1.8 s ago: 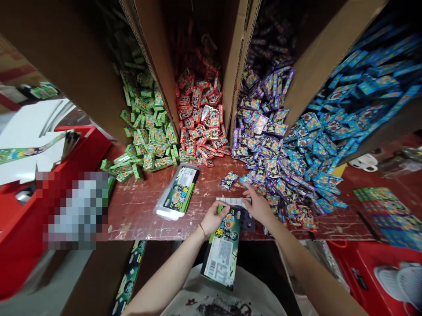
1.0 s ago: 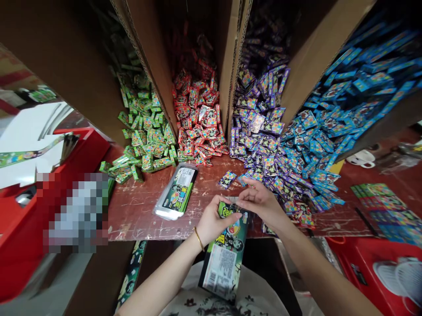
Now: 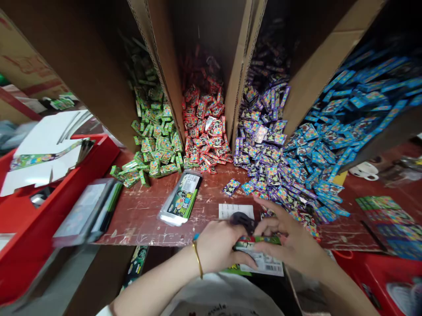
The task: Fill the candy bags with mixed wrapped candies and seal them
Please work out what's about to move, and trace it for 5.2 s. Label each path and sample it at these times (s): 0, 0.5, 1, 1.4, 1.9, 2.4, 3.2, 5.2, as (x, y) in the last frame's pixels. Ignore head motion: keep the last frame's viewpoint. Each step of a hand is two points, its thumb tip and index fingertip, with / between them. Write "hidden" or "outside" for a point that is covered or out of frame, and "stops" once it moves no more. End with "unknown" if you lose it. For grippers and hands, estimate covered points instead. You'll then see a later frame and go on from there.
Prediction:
green and black candy bag: (254, 256) (237, 254) (237, 269) (241, 272) (242, 265) (249, 254) (247, 279) hidden
left hand: (256, 269)/(250, 241) (233, 235)/(219, 205) (232, 225)/(227, 225) (243, 233)/(240, 226) (243, 226)/(242, 226) (256, 227)/(246, 222) (258, 240)/(245, 227) (224, 213)/(214, 197)
right hand: (261, 241)/(258, 199) (252, 227)/(271, 208) (252, 231)/(261, 217) (255, 229)/(264, 209) (254, 225)/(254, 216) (276, 210)/(273, 213) (251, 229)/(252, 227) unknown

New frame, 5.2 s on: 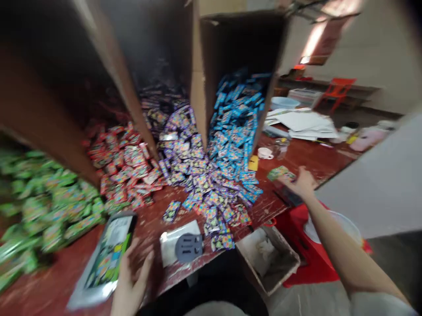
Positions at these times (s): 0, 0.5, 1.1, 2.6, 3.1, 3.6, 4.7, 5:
green and black candy bag: (110, 251) (110, 251) (98, 266) hidden hidden (126, 282) (135, 261) outside
left hand: (149, 256)/(139, 241) (108, 266)/(93, 257) (103, 272)/(79, 260) unknown

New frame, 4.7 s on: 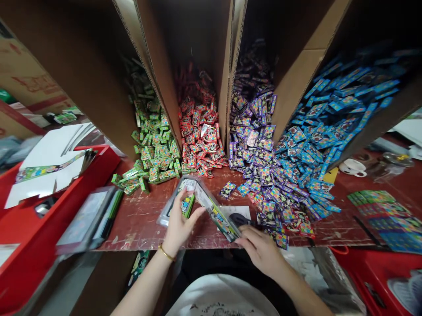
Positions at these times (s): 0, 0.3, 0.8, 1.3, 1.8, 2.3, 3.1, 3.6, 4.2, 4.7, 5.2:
green and black candy bag: (214, 211) (230, 259) (210, 227) (173, 234) (150, 245) (200, 221) (224, 241) (222, 248) stops
green candy packet: hidden hidden hidden hidden (167, 172) (241, 196) (231, 191) (233, 198) (233, 190) (234, 203) hidden
left hand: (200, 208)/(186, 190) (221, 236)/(209, 193) (207, 214)/(205, 223) (159, 218)/(166, 229) (141, 226)/(152, 233) (195, 203)/(193, 211) (218, 220)/(220, 230) (214, 225)/(217, 235) stops
right hand: (239, 240)/(238, 248) (265, 259)/(263, 268) (236, 201)/(238, 205) (206, 189)/(206, 191) (164, 177)/(163, 171) (240, 186)/(241, 183) (237, 194)/(236, 184) (241, 199)/(244, 196) (242, 196)/(241, 186) (242, 203)/(237, 195) (229, 219)/(229, 213)

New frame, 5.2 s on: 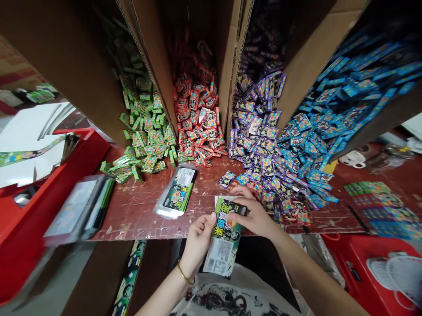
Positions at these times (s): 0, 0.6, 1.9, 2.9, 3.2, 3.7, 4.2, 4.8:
green and black candy bag: (224, 237) (201, 223) (219, 233) (223, 237) (220, 237) (208, 231) (218, 227) (225, 239)
red candy packet: hidden hidden (225, 169) (223, 197) hidden hidden hidden hidden
purple candy packet: (227, 179) (227, 179) (227, 179) (227, 179) (227, 179) (230, 180) (236, 172) (225, 195)
left hand: (215, 215)/(219, 224) (194, 203)/(193, 202) (212, 207)/(217, 213) (219, 203)/(226, 206) (217, 197)/(223, 203) (205, 203)/(205, 206) (212, 199)/(215, 200) (224, 207)/(226, 209)
right hand: (231, 211)/(230, 204) (220, 188)/(220, 172) (234, 178)/(233, 167) (232, 199)/(228, 197) (227, 203)/(226, 201) (224, 184)/(231, 173) (238, 175)/(234, 176) (231, 192)/(228, 186)

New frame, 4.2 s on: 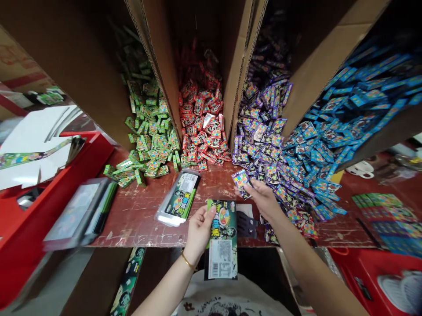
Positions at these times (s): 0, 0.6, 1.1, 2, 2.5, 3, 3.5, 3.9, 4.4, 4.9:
green and black candy bag: (222, 240) (230, 255) (230, 251) (229, 215) (227, 230) (234, 243) (235, 260) (233, 257) (232, 263) (238, 272)
purple candy packet: (241, 183) (231, 208) hidden hidden hidden hidden hidden hidden hidden hidden
blue candy packet: hidden hidden hidden hidden (319, 180) (285, 185) (236, 205) (231, 211) hidden hidden
left hand: (216, 209)/(219, 210) (229, 219)/(230, 221) (228, 218)/(229, 219) (226, 203)/(221, 202) (224, 209)/(219, 209) (228, 214)/(226, 215) (233, 226)/(232, 226) (229, 226)/(228, 220) (227, 227)/(224, 219) (240, 234)/(240, 232)
right hand: (243, 185)/(238, 185) (236, 203)/(233, 197) (233, 212)/(235, 214) (312, 145)/(315, 143) (312, 174)/(322, 172) (289, 188)/(292, 174) (238, 206)/(233, 196) (240, 218)/(236, 209) (247, 226)/(252, 212) (248, 236)/(247, 234)

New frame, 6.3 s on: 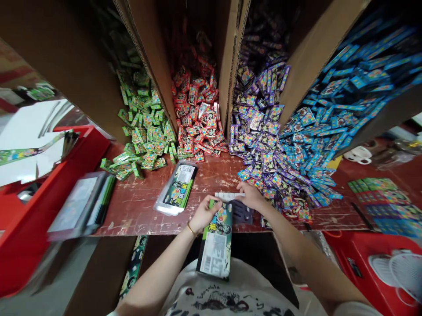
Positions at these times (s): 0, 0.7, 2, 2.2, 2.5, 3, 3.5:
green and black candy bag: (216, 240) (218, 239) (221, 249) (222, 249) (224, 250) (244, 226) (232, 253)
left hand: (223, 200)/(218, 201) (224, 204)/(222, 204) (223, 202)/(224, 207) (224, 200)/(226, 207) (237, 213)/(228, 204) (240, 231)/(231, 192) (232, 222)/(224, 208)
right hand: (238, 195)/(237, 189) (230, 192)/(227, 176) (233, 199)/(233, 181) (232, 206)/(232, 186) (231, 204)/(227, 189) (254, 230)/(255, 194) (248, 221)/(257, 208)

